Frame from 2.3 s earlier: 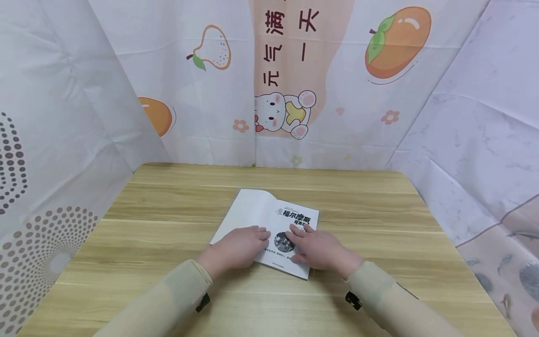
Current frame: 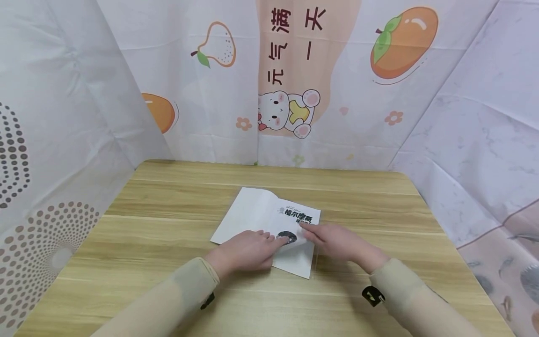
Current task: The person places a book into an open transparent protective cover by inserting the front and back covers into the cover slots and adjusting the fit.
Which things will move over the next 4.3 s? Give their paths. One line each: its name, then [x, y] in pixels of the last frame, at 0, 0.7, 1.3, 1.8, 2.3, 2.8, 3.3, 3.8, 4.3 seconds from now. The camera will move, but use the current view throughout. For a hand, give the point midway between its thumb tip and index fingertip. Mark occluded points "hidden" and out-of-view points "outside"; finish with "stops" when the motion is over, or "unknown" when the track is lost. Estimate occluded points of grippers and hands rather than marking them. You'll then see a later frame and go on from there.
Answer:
paperback book: [266, 229] [267, 229] [267, 229] [267, 227] [270, 225] [270, 221] stops
left hand: [283, 249] [274, 243] [276, 234] [287, 236] [268, 230] [258, 217] [245, 218] [238, 216] [235, 216]
right hand: [307, 231] [318, 230] [304, 249] [299, 252] [295, 261] [295, 260] [298, 256] [295, 255] [295, 253]

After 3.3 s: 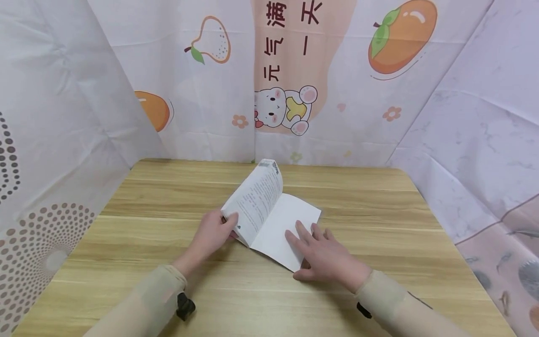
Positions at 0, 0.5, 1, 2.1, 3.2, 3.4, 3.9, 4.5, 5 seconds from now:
left hand: [242, 218] [235, 215] [232, 216] [222, 230] [222, 244] [222, 247] [220, 253] [222, 252] [260, 239]
right hand: [296, 255] [293, 254] [293, 252] [302, 246] [308, 244] stops

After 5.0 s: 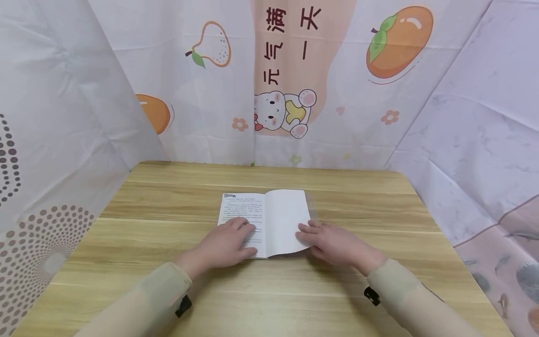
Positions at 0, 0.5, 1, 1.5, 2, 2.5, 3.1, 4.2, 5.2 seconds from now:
paperback book: [264, 224] [264, 220] [261, 218] [258, 216] [256, 216] [255, 215] [254, 216] [252, 219] [253, 220]
transparent plastic book cover: [312, 214] [312, 214] [312, 214] [312, 214] [312, 214] [293, 221] stops
left hand: [259, 242] [278, 242] [282, 235] [283, 230] [285, 231] [286, 228] [287, 235] [281, 244] [277, 242]
right hand: [308, 243] [304, 238] [297, 236] [296, 219] [298, 219] [298, 230] [302, 242] [303, 240] [306, 237]

